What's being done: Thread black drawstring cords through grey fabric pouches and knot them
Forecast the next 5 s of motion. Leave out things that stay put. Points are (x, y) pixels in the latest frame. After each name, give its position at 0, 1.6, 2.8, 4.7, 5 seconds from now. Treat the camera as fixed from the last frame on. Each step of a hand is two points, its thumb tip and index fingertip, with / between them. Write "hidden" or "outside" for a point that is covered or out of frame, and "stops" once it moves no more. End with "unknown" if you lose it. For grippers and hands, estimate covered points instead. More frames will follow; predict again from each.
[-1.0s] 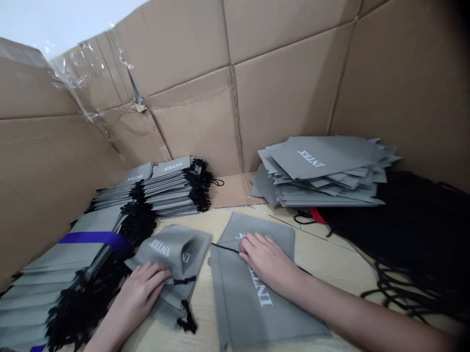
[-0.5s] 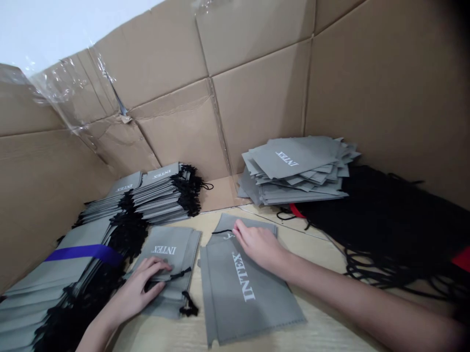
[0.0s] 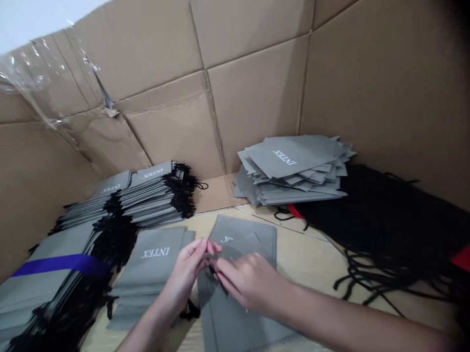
grey INTEX fabric pouch: (242, 313) (242, 313) (242, 313) (244, 288) (240, 294)
black drawstring cord: (218, 279) (244, 278) (241, 281) (245, 266) (252, 267)
long metal threading needle: hidden (245, 203) (239, 234) (250, 216) (257, 217)
left hand: (207, 236)/(212, 248) (188, 241)/(201, 252) (200, 244)/(208, 253) (203, 255)/(189, 276) (206, 259)/(196, 267)
right hand: (219, 271)/(221, 268) (238, 209)/(242, 206) (212, 240)/(215, 240) (216, 218)/(213, 218) (216, 220)/(217, 220)

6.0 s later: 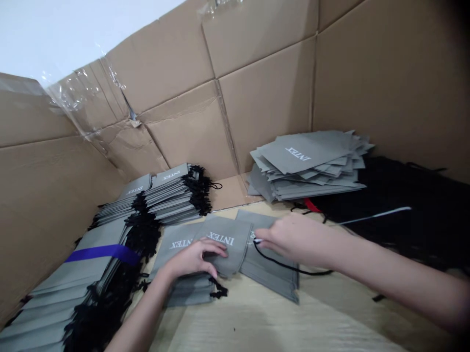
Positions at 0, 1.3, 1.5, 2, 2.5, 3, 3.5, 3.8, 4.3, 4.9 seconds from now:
grey INTEX fabric pouch: (219, 245) (220, 250) (220, 249) (230, 232) (230, 236) (228, 238) (225, 240) (227, 243) (211, 236) (219, 245)
black drawstring cord: (286, 267) (267, 248) (268, 247) (268, 242) (258, 266) (259, 271) (263, 277) (261, 279) (273, 283) (253, 266)
long metal threading needle: (334, 225) (319, 257) (321, 255) (315, 257) (309, 261) (314, 266) (308, 263) (313, 266) (262, 244) (220, 267)
left hand: (224, 277)/(230, 258) (241, 282)/(248, 276) (239, 283)/(247, 274) (242, 257)/(249, 255) (240, 260)/(245, 259) (244, 266)/(248, 264) (235, 262)/(242, 256) (242, 268)/(247, 260) (229, 253)/(234, 249) (238, 262)/(244, 259)
right hand: (262, 242)/(268, 242) (262, 269)/(265, 264) (262, 270)/(267, 265) (263, 260)/(270, 260) (261, 265)/(268, 269) (262, 267)/(272, 274) (265, 260)/(272, 269) (265, 266)/(264, 271) (283, 246)/(277, 251) (264, 259)/(263, 265)

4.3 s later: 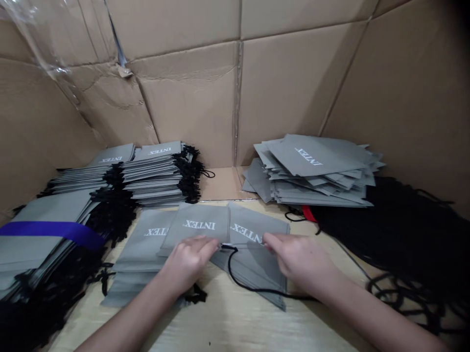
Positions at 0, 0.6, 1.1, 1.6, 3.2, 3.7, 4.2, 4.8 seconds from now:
grey INTEX fabric pouch: (198, 229) (204, 241) (224, 220) (226, 224) (234, 256) (225, 232) (226, 247) (228, 268)
black drawstring cord: (258, 290) (241, 271) (287, 269) (291, 282) (300, 311) (318, 310) (314, 310) (310, 309)
black drawstring cord: hidden hidden hidden hidden hidden hidden (334, 232) (230, 218)
long metal threading needle: (253, 245) (204, 267) (224, 230) (226, 232) (223, 239) (231, 216) (229, 232) (227, 254)
left hand: (217, 253)/(224, 248) (228, 267)/(234, 263) (184, 225)/(187, 228) (186, 225)/(189, 226) (149, 234)/(169, 253) (302, 278)/(308, 276) (329, 236)/(335, 246) (162, 178)/(158, 178)
right hand: (277, 252)/(269, 256) (256, 265)/(253, 271) (271, 232)/(266, 236) (262, 242)/(255, 242) (261, 244)/(266, 251) (263, 229)/(256, 228) unknown

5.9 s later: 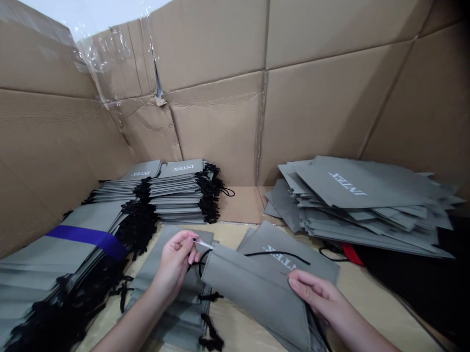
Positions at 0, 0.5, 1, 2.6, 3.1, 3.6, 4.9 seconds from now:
grey INTEX fabric pouch: (256, 292) (257, 295) (260, 294) (224, 264) (224, 264) (237, 274) (231, 267)
black drawstring cord: (316, 323) (322, 330) (322, 321) (292, 295) (306, 306) (290, 292) (287, 294)
black drawstring cord: (264, 253) (265, 255) (269, 256) (271, 271) (203, 240) (202, 241) hidden
long metal threading needle: (246, 262) (247, 265) (252, 267) hidden (323, 256) (353, 290) (305, 293)
left hand: (196, 236)/(196, 238) (196, 243)/(197, 238) (199, 249)/(203, 244) (195, 249)/(181, 263) (197, 254)/(186, 265) (207, 266)/(196, 277) unknown
right hand: (287, 277)/(292, 295) (288, 278)/(299, 296) (289, 279)/(302, 297) unknown

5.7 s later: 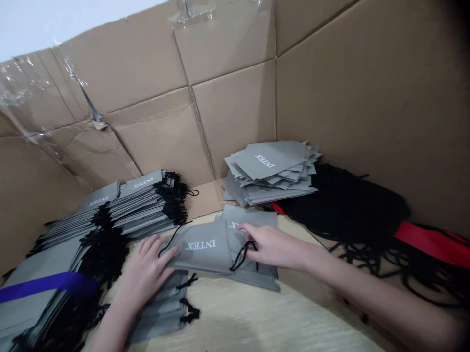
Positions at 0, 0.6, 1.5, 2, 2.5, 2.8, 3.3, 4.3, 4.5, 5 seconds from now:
grey INTEX fabric pouch: (203, 248) (200, 247) (193, 244) (194, 253) (195, 253) (195, 251) (198, 252) stops
black drawstring cord: (239, 258) (250, 245) (227, 259) (225, 266) (223, 269) (218, 273) (222, 276) (223, 284) stops
black drawstring cord: (175, 234) (172, 245) (160, 253) (159, 258) stops
long metal threading needle: (257, 235) (289, 246) (258, 231) (256, 235) (257, 239) (256, 246) (262, 245) stops
left hand: (174, 264)/(178, 248) (216, 271)/(230, 260) (199, 260)/(204, 255) (206, 259)/(201, 270) (204, 258)/(201, 274) (204, 257)/(193, 278) (207, 265)/(203, 280) (208, 269)/(218, 273) (208, 266)/(211, 270) (208, 263)/(207, 275)
right hand: (247, 251)/(238, 233) (276, 243)/(279, 250) (250, 233)/(247, 237) (255, 236)/(243, 243) (256, 242)/(243, 249) (251, 248)/(241, 252) (255, 249)/(241, 251) stops

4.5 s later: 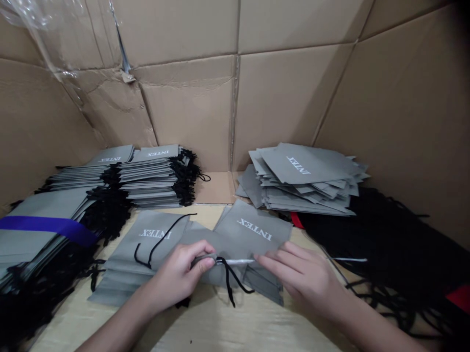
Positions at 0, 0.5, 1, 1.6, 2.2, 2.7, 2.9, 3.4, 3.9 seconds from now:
black drawstring cord: (228, 282) (227, 281) (227, 280) (223, 276) (217, 273) (216, 274) (220, 276) (225, 274) (225, 273)
black drawstring cord: (164, 235) (165, 234) (165, 233) (165, 233) (166, 229) (166, 228) (168, 226) stops
long metal threading needle: (288, 260) (286, 259) (287, 261) (288, 265) (279, 269) stops
left hand: (214, 260)/(214, 264) (215, 256)/(210, 268) (213, 257)/(208, 268) (213, 256)/(208, 254) (209, 254)/(210, 262) (203, 247)/(212, 256) stops
right hand: (273, 263)/(255, 258) (272, 262)/(254, 257) (272, 263)/(252, 257) (270, 263)/(251, 258) (262, 263)/(247, 262) (265, 264)/(248, 258) stops

